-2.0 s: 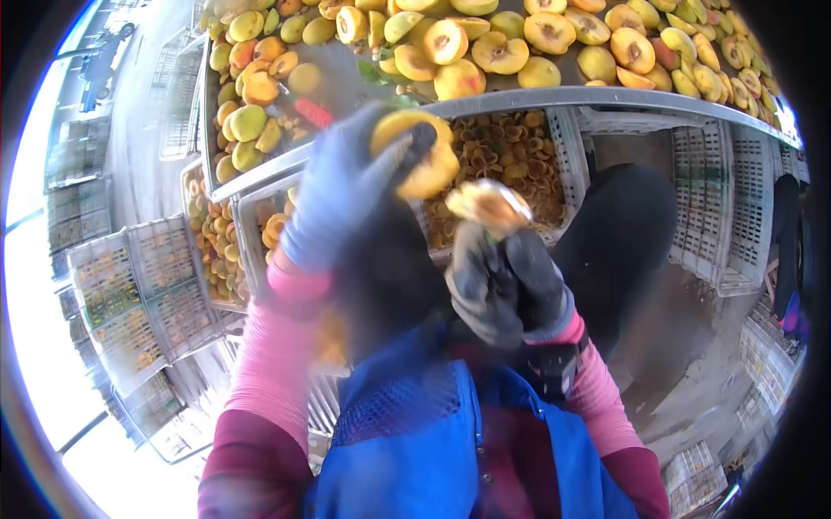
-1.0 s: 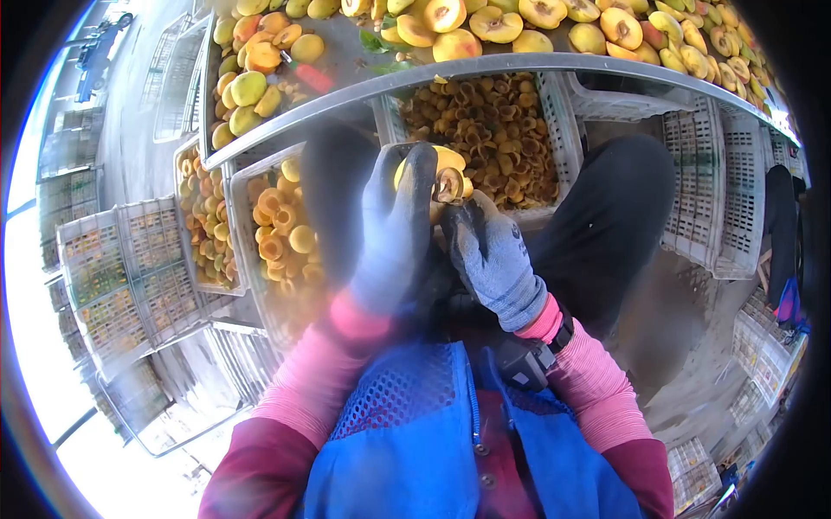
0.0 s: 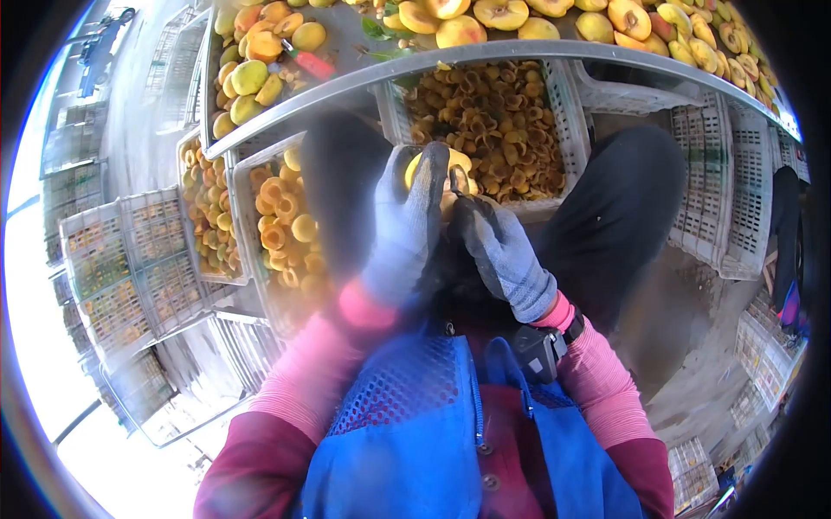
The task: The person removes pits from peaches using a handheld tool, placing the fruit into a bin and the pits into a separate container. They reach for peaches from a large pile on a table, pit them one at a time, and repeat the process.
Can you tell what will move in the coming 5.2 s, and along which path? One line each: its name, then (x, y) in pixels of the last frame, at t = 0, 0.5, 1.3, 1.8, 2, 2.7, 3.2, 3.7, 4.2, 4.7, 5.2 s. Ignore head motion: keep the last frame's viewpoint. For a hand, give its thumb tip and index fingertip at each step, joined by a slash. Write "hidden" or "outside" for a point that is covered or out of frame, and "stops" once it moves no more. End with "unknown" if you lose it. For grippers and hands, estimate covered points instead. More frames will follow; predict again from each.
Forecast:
metal loop pitting tool with black handle: (462, 204) (471, 147) (447, 206) (455, 198) (457, 204) (448, 199) (452, 229) (446, 234) (466, 207) (455, 220) (442, 231)
yellow peach half: (441, 176) (418, 181) (426, 164) (435, 159) (438, 162) (434, 170) (433, 178) (437, 189) (349, 209) hidden hidden
left hand: (432, 158)/(440, 157) (421, 173)/(414, 131) (411, 148)/(416, 135) (428, 161)/(418, 128) (437, 160)/(420, 135) (432, 141)/(445, 133) (446, 165)/(445, 150) (446, 188)/(448, 166) (317, 208)/(329, 188) (275, 277)/(264, 274) (337, 303)/(324, 288)
right hand: (462, 220)/(450, 206) (459, 181)/(469, 156) (440, 223)/(453, 195) (456, 210)/(456, 183) (450, 218)/(461, 195) (449, 213)/(440, 191) (449, 231)/(435, 242) (456, 207)/(444, 259) (477, 188)/(465, 223) (463, 199)/(451, 233) (442, 210)/(435, 238)

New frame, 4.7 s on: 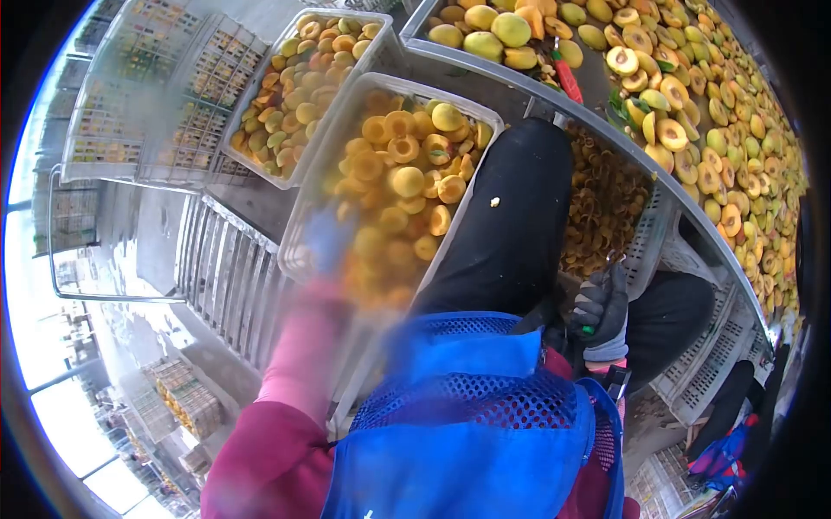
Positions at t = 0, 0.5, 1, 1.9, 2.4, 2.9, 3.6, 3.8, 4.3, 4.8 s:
metal loop pitting tool with black handle: (609, 276) (604, 279) (612, 261) (702, 225) (648, 239) (629, 249) (644, 259) (634, 247) (647, 237) (656, 224)
yellow peach half: hidden hidden hidden (682, 215) (642, 212) (654, 224) hidden hidden hidden hidden
small yellow peach half: (569, 53) (569, 53) (569, 53) (569, 53) (569, 53) (569, 53) (569, 53) (569, 53) (623, 58) (657, 200)
left hand: (359, 207)/(342, 195) (415, 275)/(411, 253) (526, 140)/(530, 121) (675, 235)/(675, 184) (640, 201)/(636, 204) (661, 208)/(654, 208) (563, 131)/(543, 121) (569, 99)/(546, 80) (633, 73)/(622, 59) (665, 196)/(660, 184)
right hand: (619, 266)/(606, 284) (613, 265)/(596, 280) (612, 257)/(599, 259) (694, 231)/(685, 208) (646, 250)/(653, 248) (627, 260)/(620, 247) (647, 259)/(648, 270) (639, 249)/(627, 256) (654, 239)/(637, 246) (653, 234)/(653, 220)

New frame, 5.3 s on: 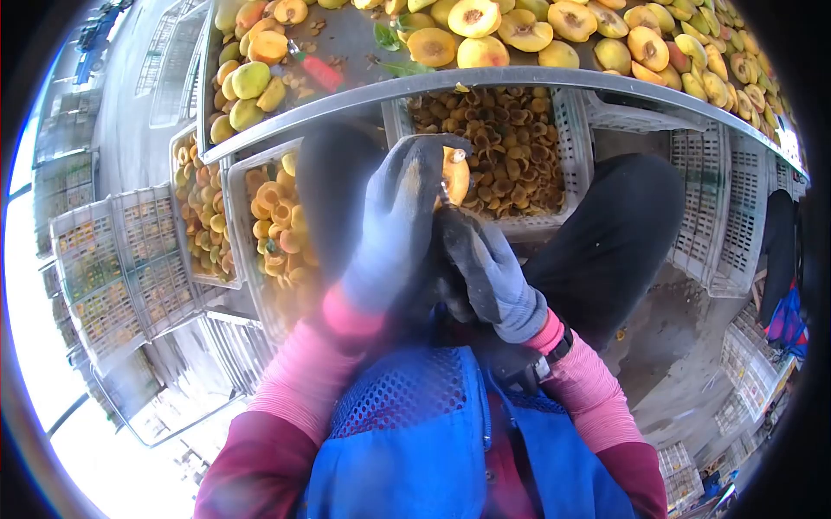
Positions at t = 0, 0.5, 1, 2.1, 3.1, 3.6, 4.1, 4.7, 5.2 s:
metal loop pitting tool with black handle: (448, 213) (473, 216) (455, 195) (464, 205) (491, 202) (513, 178) (520, 137) (458, 213) (468, 220)
small yellow peach half: (451, 175) (416, 194) hidden hidden hidden hidden hidden hidden hidden
orange-yellow peach half: (431, 47) (431, 47) (431, 47) (459, 161) hidden hidden hidden hidden hidden
pale yellow peach half: (474, 17) (474, 17) (474, 17) (474, 17) (474, 17) (483, 58) (493, 131) (452, 172) (464, 184)
left hand: (430, 154)/(455, 149) (376, 167)/(417, 162) (347, 100)/(330, 84) (443, 138)/(458, 130) (257, 187)/(240, 179) (487, 48)/(502, 12) (497, 78)/(494, 70) (432, 168)/(426, 148) (449, 176)/(452, 156)
right hand: (458, 226)/(427, 231) (495, 198)/(463, 240) (474, 183)/(455, 215) (465, 222)/(463, 191) (501, 191)/(486, 216) (524, 166)/(501, 190) (495, 157)/(513, 118) (461, 228)/(470, 212) (469, 241)/(454, 241)

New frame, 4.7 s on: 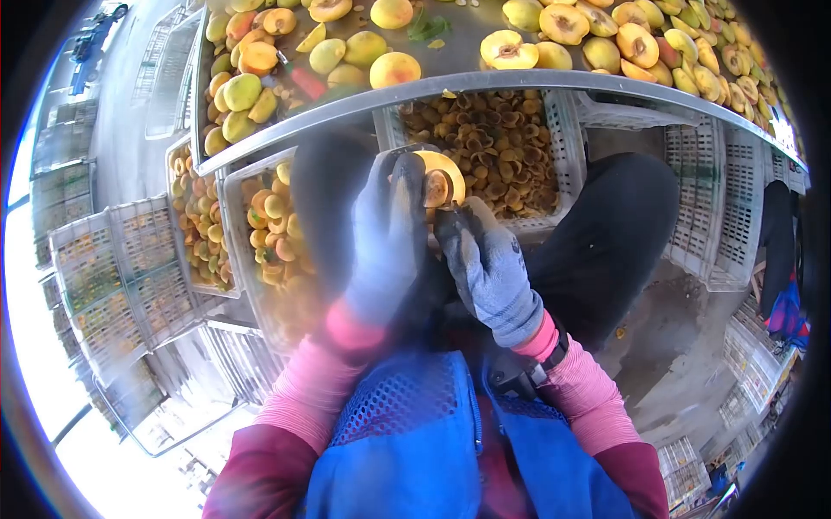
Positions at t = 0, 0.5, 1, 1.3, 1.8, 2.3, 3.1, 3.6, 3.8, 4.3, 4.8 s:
metal loop pitting tool with black handle: (447, 221) (457, 226) (482, 232) (455, 222) (474, 180) (453, 186) (480, 218) (463, 236) (465, 233) (462, 245) (460, 256)
pale yellow peach half: (439, 180) (451, 191) (419, 205) hidden hidden hidden hidden hidden hidden hidden hidden
yellow peach half with red blush: (395, 71) (395, 71) (395, 71) (395, 71) (406, 58) (432, 153) (441, 191) (451, 197) (454, 197) (463, 198) (455, 213)
left hand: (418, 177)/(412, 157) (435, 185)/(438, 164) (406, 206)/(407, 182) (258, 213)/(250, 209) (421, 70)/(387, 47) (446, 166)/(425, 120) (442, 177)/(439, 158) (434, 184)/(435, 166) (433, 180)/(447, 170) (448, 182)/(459, 167) (409, 179)/(442, 181)
right hand: (449, 236)/(459, 219) (458, 247)/(444, 248) (497, 212)/(485, 265) (469, 209)/(456, 242) (492, 168)/(462, 199) (460, 207)/(455, 177) (460, 243)/(465, 236) (460, 257)/(468, 233) (459, 251)/(457, 225) (465, 244)/(436, 270) (473, 236)/(455, 283)

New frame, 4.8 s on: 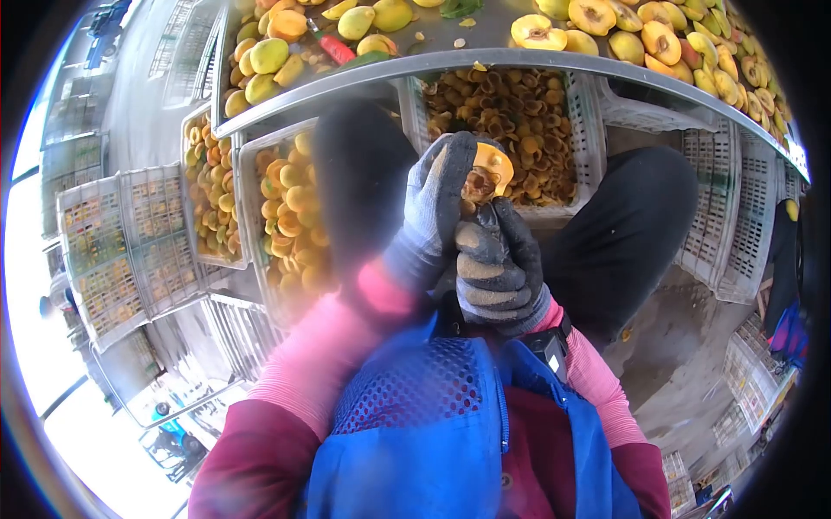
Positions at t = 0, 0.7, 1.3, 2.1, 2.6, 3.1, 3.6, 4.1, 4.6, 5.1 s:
metal loop pitting tool with black handle: (487, 218) (485, 189) (524, 140) (496, 188) (507, 205) (533, 184) (512, 188) (516, 159) (496, 161) (492, 189)
yellow-orange peach half: (377, 47) (377, 47) (459, 56) (501, 147) (510, 162) (455, 163) hidden hidden hidden hidden
yellow-green peach half: (392, 13) (392, 13) (392, 13) (392, 13) (392, 13) (392, 13) (392, 13) (412, 1) (482, 122) (487, 157)
peach pit with flesh: hidden hidden hidden hidden (510, 171) (484, 171) hidden hidden hidden hidden
left hand: (442, 133)/(472, 141) (317, 100)/(301, 105) (463, 71)/(454, 32) (484, 127)/(494, 116) (517, 134)/(527, 141) (476, 176)/(439, 125) (287, 151)/(280, 145) (425, 9)/outside (486, 102)/(495, 96) (481, 128)/(493, 132)
right hand: (500, 200)/(481, 244) (496, 176)/(473, 207) (524, 150)/(504, 159) (494, 198)/(486, 181) (525, 191)/(495, 231) (552, 171)/(534, 200) (524, 162)/(498, 187) (527, 146)/(504, 168) (501, 176)/(498, 150) (490, 205)/(484, 172)

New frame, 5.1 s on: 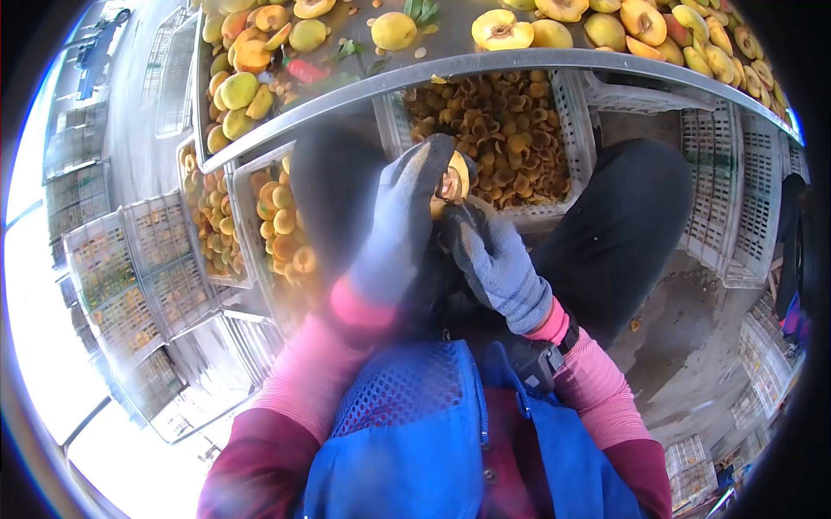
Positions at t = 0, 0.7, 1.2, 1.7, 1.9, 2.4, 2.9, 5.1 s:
metal loop pitting tool with black handle: (457, 213) (450, 221) (439, 245) (455, 242) (456, 220) (471, 181) (455, 184) (480, 231)
yellow-green peach half: (449, 180) (454, 187) (438, 198) (398, 193) (278, 218) hidden hidden hidden
round yellow peach half: (393, 31) (393, 31) (393, 31) (393, 31) (393, 31) (405, 23) (436, 146) (407, 195)
left hand: (436, 155)/(453, 153) (435, 165)/(439, 150) (434, 182)/(432, 166) (406, 195)/(390, 167) (277, 208)/(264, 194) (420, 32)/(390, 8) (392, 135)/(440, 103) (414, 197)/(394, 162)
right hand: (454, 231)/(449, 195) (457, 234)/(437, 228) (454, 223)/(435, 272) (466, 217)/(445, 275) (470, 204)/(449, 247) (489, 170)/(465, 210) (464, 204)/(462, 163) (500, 215)/(485, 267)

